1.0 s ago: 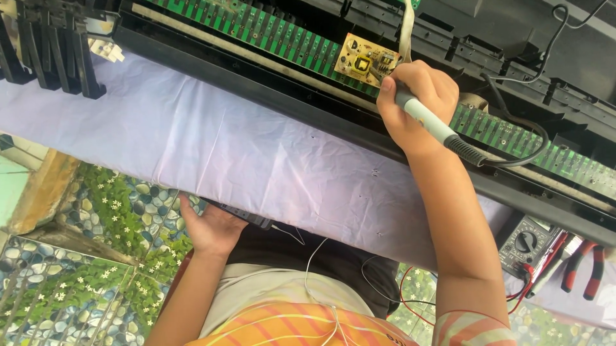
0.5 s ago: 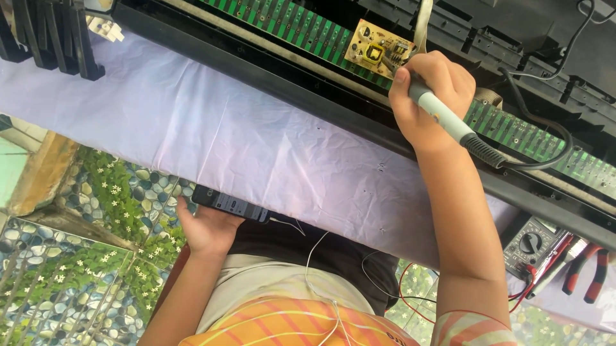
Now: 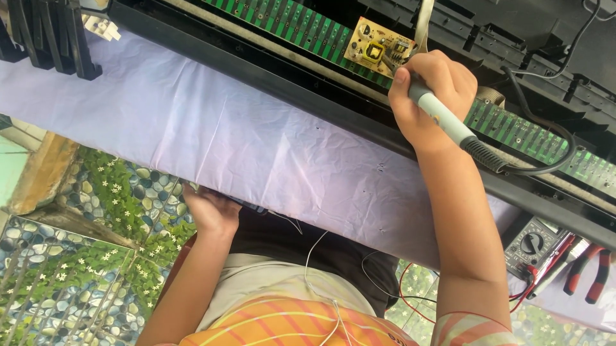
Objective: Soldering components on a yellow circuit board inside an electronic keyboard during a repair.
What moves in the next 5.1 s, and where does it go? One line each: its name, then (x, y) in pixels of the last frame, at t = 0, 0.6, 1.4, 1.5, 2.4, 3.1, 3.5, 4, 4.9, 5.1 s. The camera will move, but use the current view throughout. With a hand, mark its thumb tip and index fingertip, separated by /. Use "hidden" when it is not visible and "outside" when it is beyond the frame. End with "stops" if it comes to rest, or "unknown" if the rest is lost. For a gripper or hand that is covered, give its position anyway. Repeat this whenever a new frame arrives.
grey and white soldering iron: (441, 113) (440, 116) (435, 123) (435, 126) (438, 126) stops
black smartphone: (234, 200) hidden hidden hidden hidden hidden (237, 207) (232, 206) (210, 195) (203, 189)
left hand: (187, 179)/(211, 162) (201, 174)/(215, 162) (205, 183)/(202, 169) (204, 182)/(200, 168) (198, 168)/(201, 163) (187, 170)/(211, 159) (202, 177)/(218, 171) (199, 198)/(206, 188) (181, 185)/(182, 167) (187, 170)/(190, 158)
right hand: (404, 64)/(410, 73) (403, 66)/(410, 74) (401, 72)/(402, 78) (402, 74)/(402, 79) (403, 71)/(404, 78) (406, 72)/(403, 80) (406, 73)/(402, 79) (405, 78)/(412, 83) (410, 69)/(405, 79) (410, 69)/(405, 77)

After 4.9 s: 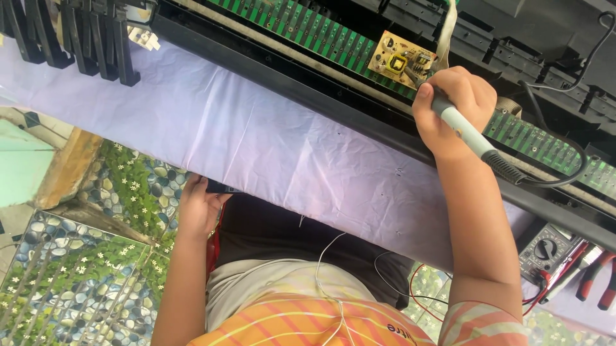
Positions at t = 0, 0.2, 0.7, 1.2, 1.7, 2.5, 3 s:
grey and white soldering iron: (462, 128) (461, 126) (464, 128) (469, 126) (520, 111) (483, 115) (483, 115)
black smartphone: (229, 190) (223, 184) (234, 190) (246, 197) (258, 204) (255, 206) hidden
left hand: (203, 180)/(204, 163) (209, 166)/(212, 154) (213, 165)/(215, 151) (222, 165)/(222, 149) (227, 183)/(224, 162) (226, 179)/(232, 164) (223, 177)/(227, 166)
right hand: (431, 73)/(426, 82) (432, 73)/(427, 81) (431, 74)/(428, 82) (432, 74)/(430, 81) (467, 71)/(477, 64) (524, 200)/(528, 145) (231, 217)/(228, 207)

